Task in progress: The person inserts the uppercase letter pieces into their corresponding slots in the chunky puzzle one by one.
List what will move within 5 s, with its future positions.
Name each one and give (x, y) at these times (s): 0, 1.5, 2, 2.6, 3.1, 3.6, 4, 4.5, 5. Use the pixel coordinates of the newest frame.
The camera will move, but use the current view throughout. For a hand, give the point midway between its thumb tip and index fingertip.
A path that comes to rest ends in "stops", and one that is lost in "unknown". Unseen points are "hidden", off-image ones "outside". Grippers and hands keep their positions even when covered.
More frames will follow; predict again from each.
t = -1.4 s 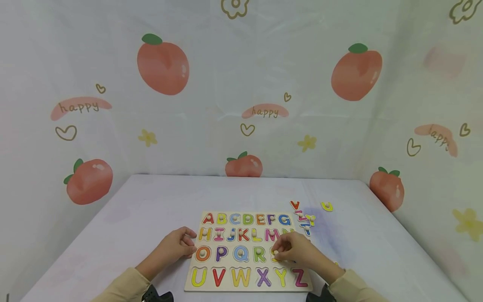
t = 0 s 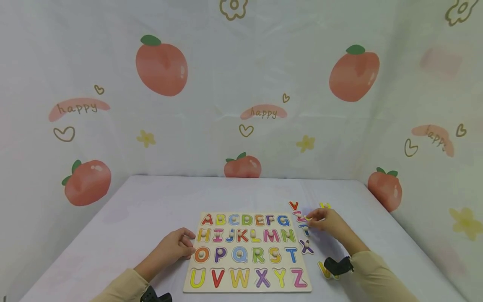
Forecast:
blue letter T piece: (305, 229) (291, 250) (291, 254) stops
right hand: (307, 223) (291, 252) (290, 258) (290, 258) (290, 253) (309, 219) (327, 206) stops

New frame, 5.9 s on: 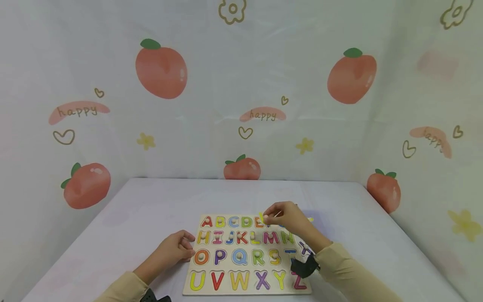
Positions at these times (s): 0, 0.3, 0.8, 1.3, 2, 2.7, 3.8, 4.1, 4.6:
yellow letter U piece: (264, 219) (236, 244) (206, 266) (197, 281) stops
right hand: (263, 220) (233, 246) (204, 272) (195, 284) (191, 285) (194, 279) (298, 199) (294, 201) (291, 207)

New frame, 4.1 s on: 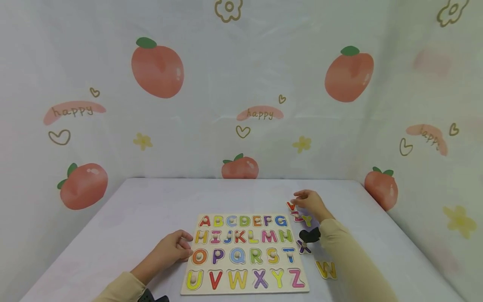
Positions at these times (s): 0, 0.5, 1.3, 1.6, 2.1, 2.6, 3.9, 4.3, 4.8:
red letter V piece: (291, 206) (291, 206) (273, 200) (253, 213) (221, 257) (215, 279) stops
right hand: (292, 200) (289, 206) (271, 201) (250, 214) (220, 260) (211, 281) (210, 280) (210, 280) (230, 252)

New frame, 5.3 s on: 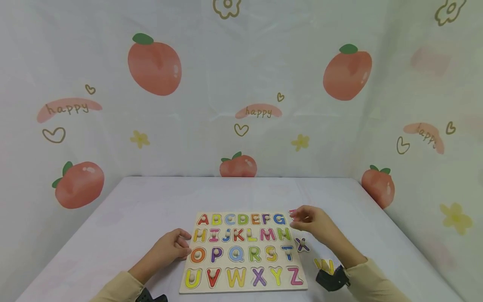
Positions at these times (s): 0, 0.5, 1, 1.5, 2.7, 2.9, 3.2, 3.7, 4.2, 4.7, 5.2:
yellow-orange letter W piece: (325, 266) (325, 266) (323, 267) (317, 259) (235, 271) (235, 277) stops
right hand: (290, 223) (318, 252) (323, 268) (318, 264) (234, 276) (232, 281) (233, 283) (232, 283) (243, 260) (297, 214) (303, 239)

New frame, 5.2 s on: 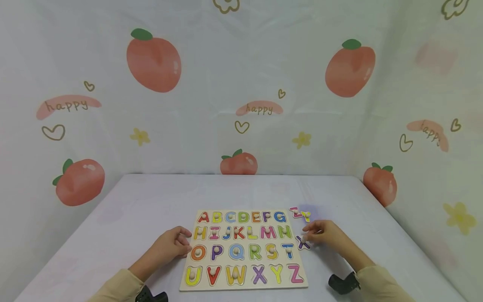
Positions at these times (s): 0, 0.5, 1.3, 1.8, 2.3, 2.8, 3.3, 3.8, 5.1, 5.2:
purple letter X piece: (303, 242) (303, 243) (274, 252) (259, 275) stops
right hand: (303, 237) (301, 245) (272, 255) (257, 279) (255, 279) (255, 280) (274, 243) (305, 216) (299, 218) (296, 222)

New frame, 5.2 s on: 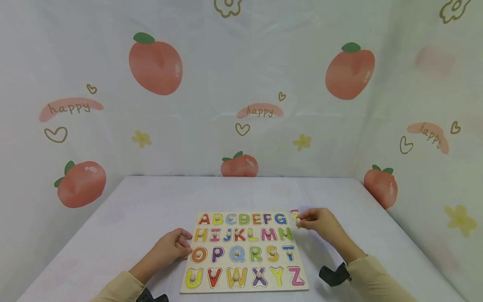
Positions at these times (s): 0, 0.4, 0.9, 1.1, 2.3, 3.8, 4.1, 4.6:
yellow letter Y piece: (298, 221) (284, 256) (277, 276) stops
pink letter Z piece: (295, 214) (295, 214) (295, 214) (295, 214) (295, 214) (299, 212) (298, 226) (296, 265)
right hand: (296, 224) (282, 260) (276, 281) (275, 282) (298, 220) (296, 216) (295, 231) (293, 270)

